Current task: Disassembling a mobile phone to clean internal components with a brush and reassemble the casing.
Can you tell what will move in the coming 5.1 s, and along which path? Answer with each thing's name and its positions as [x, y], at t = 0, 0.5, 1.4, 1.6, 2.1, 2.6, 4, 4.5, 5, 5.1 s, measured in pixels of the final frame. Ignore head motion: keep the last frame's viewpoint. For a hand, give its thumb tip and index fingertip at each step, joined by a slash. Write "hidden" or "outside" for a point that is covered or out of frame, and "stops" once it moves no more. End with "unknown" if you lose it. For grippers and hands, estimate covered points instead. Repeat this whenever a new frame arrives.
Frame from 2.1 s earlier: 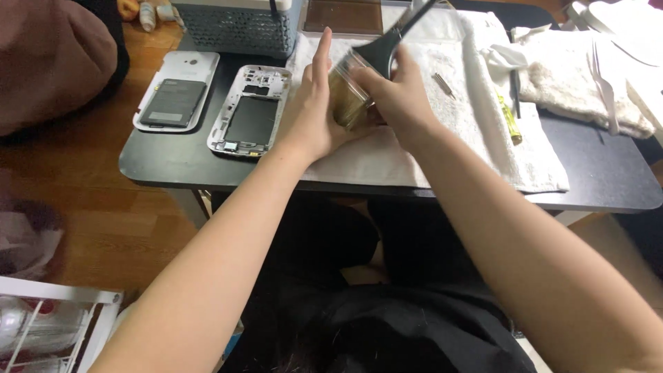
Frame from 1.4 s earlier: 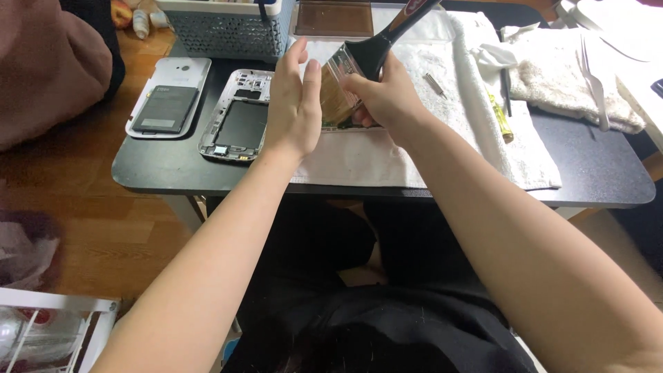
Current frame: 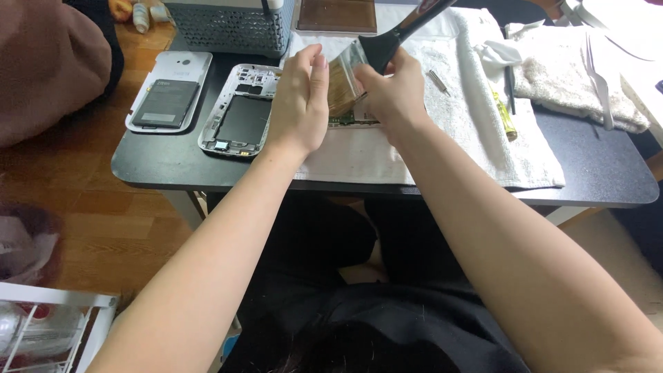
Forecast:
black-handled paintbrush: [380, 50] [395, 47] [484, 35] [482, 62] [480, 64] [477, 66] [516, 69] [501, 72] [388, 67] [357, 68]
white plastic phone midframe: [240, 111] [240, 111] [240, 111] [240, 111] [255, 110] [269, 101] [369, 55] [363, 58] [301, 49] [391, 55]
left hand: [321, 62]/[320, 46] [331, 107]/[336, 62] [301, 76]/[315, 60] [214, 58]/[231, 53] [233, 83]/[231, 83] [231, 76]/[235, 80] [312, 92]/[321, 77] [307, 84]/[314, 76] [301, 82]/[310, 80] [308, 69]/[310, 85]
right hand: [360, 68]/[363, 66] [381, 67]/[382, 57] [453, 52]/[461, 63] [444, 74]/[457, 90] [452, 72]/[460, 89] [449, 75]/[460, 92] [473, 67]/[480, 97] [456, 70]/[475, 52] [350, 63]/[361, 49] [330, 72]/[335, 57]

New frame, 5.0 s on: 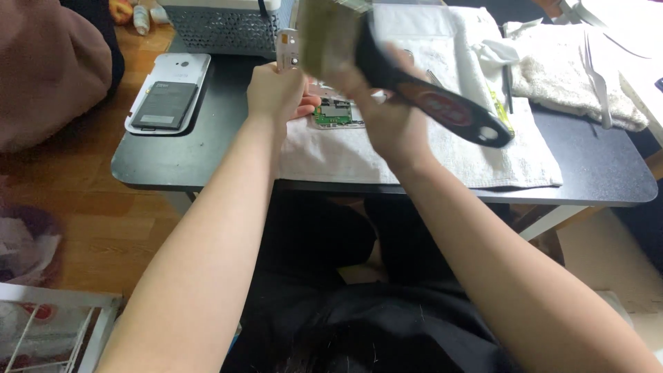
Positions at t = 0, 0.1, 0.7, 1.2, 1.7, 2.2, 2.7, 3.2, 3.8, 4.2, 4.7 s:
black-handled paintbrush: [383, 68] [352, 69] [374, 71] [378, 64] [384, 53] [383, 53] [378, 54] [439, 49] [399, 57] [463, 55] [403, 66]
white plastic phone midframe: [293, 52] [383, 57] [382, 47] [310, 94] [295, 72] [297, 72] [296, 70] [332, 65] [310, 70] [328, 69] [327, 67]
left hand: [299, 83]/[307, 81] [305, 71]/[307, 87] [309, 86]/[321, 83] [278, 50]/[307, 63] [276, 52]/[306, 59] [276, 51]/[304, 59] [272, 51]/[294, 71] [271, 53]/[294, 67] [267, 56]/[281, 81] stops
right hand: [346, 64]/[357, 50] [326, 73]/[331, 58] [335, 72]/[337, 91] [343, 70]/[338, 61] [353, 52]/[348, 59] [349, 58]/[356, 73] [348, 62]/[352, 56] [409, 54]/[416, 66] [372, 54]/[373, 60] [424, 49]/[420, 57] [374, 63]/[382, 75]

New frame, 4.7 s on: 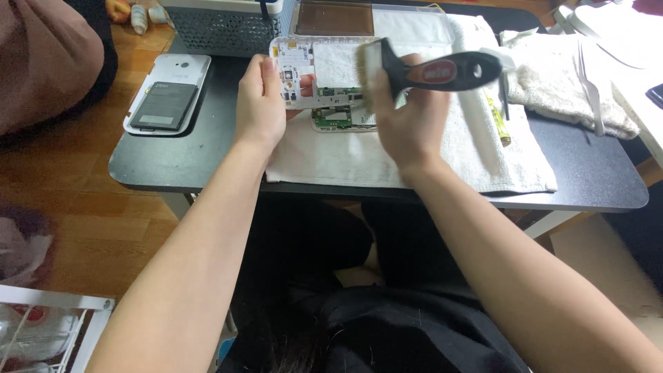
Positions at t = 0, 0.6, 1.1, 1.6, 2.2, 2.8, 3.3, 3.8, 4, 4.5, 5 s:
black-handled paintbrush: [406, 74] [342, 75] [351, 48] [566, 73] [564, 89] stops
white plastic phone midframe: [331, 73] [304, 83] [293, 86] [325, 73] [320, 73] [304, 54] [299, 56] [320, 42] [325, 45] [333, 82] [339, 105]
phone body with screen and circuit board: [357, 117] [357, 117] [357, 117] [357, 117] [357, 117] [364, 113] [365, 97] [345, 77] [343, 82] [335, 82] [333, 71]
left hand: [267, 60]/[283, 81] [275, 61]/[290, 80] [261, 61]/[282, 75] [260, 62]/[280, 75] [253, 66]/[267, 70] [240, 62]/[259, 64] [236, 64]/[257, 63] [257, 58]/[276, 68] [265, 61]/[285, 72] [302, 69]/[302, 79] [290, 62]/[296, 70]
right hand: [375, 70]/[383, 81] [320, 72]/[323, 66] [329, 64]/[329, 57] [584, 96]/[578, 33] [382, 145]/[388, 80] [388, 141]/[363, 108] [402, 102]/[389, 96] [380, 85]/[375, 69] [374, 84]/[374, 66] [371, 81]/[377, 66] [369, 64]/[394, 56]

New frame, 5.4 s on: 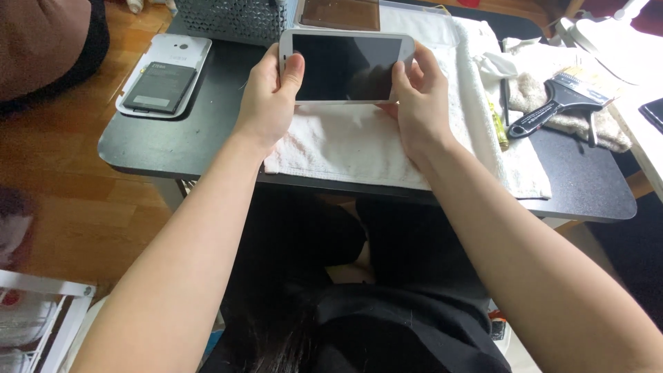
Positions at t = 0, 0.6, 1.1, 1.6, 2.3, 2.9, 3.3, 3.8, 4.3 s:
white plastic phone midframe: [346, 102] [356, 104] [349, 105] [338, 106] [340, 104] [365, 109] [370, 117] stops
phone body with screen and circuit board: [346, 67] [358, 74] [352, 74] [342, 76] [343, 77] [368, 112] [374, 120] stops
left hand: [300, 51]/[307, 60] [321, 65]/[316, 73] [320, 58]/[311, 55] [314, 62]/[305, 58] [318, 57]/[303, 42] [344, 124]/[342, 101] [360, 135]/[351, 107] [358, 138]/[353, 101] [357, 138]/[345, 106]
right hand: [400, 63]/[395, 43] [411, 66]/[408, 58] [407, 66]/[405, 58] [398, 70]/[397, 63] [402, 61]/[397, 65] [410, 134]/[410, 125] [405, 147]/[421, 142] [405, 140]/[408, 145] [398, 144]/[407, 142]

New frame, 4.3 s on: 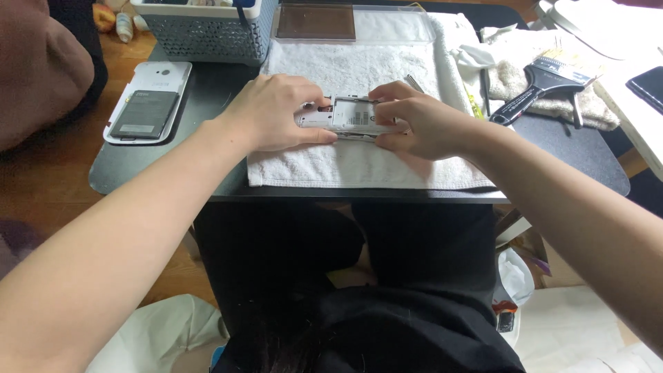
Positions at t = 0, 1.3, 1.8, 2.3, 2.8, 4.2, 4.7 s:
white plastic phone midframe: [349, 116] [377, 113] [356, 126] [349, 130] [347, 126] [352, 123] [358, 117]
phone body with screen and circuit board: [352, 120] [374, 117] [359, 130] [353, 138] [349, 134] [356, 134] [360, 123]
left hand: [337, 140]/[323, 110] [403, 149]/[384, 100] [392, 144]/[387, 98] [389, 142]/[382, 107] [389, 144]/[379, 104] [371, 122]/[347, 86] [386, 142]/[351, 101]
right hand: [377, 142]/[387, 139] [384, 97]/[400, 81] [384, 111]/[392, 99] [393, 113]/[396, 113] [392, 116]/[387, 90] [392, 97]/[393, 87] [400, 91]/[407, 74]

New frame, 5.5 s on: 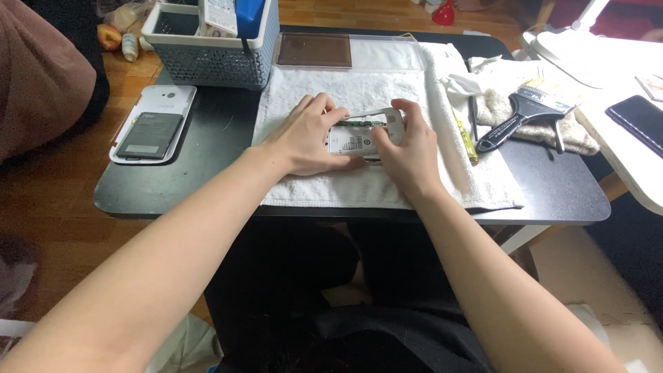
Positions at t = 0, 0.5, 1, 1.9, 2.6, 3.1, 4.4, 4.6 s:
white plastic phone midframe: [351, 136] [350, 129] [350, 130] [348, 131] [345, 104] [327, 89] stops
left hand: [357, 166]/[346, 121] [362, 164]/[345, 116] [363, 159]/[346, 117] [344, 154]/[313, 130] [317, 105]/[320, 100] [296, 44]/[300, 53] [306, 93]/[307, 80] [297, 68]/[293, 47]
right hand: [380, 129]/[395, 102] [353, 136]/[396, 90] [348, 148]/[370, 112] [348, 150]/[379, 152] [368, 114]/[400, 79] [369, 103]/[364, 95] [297, 54]/[304, 56] [296, 43]/[304, 54]

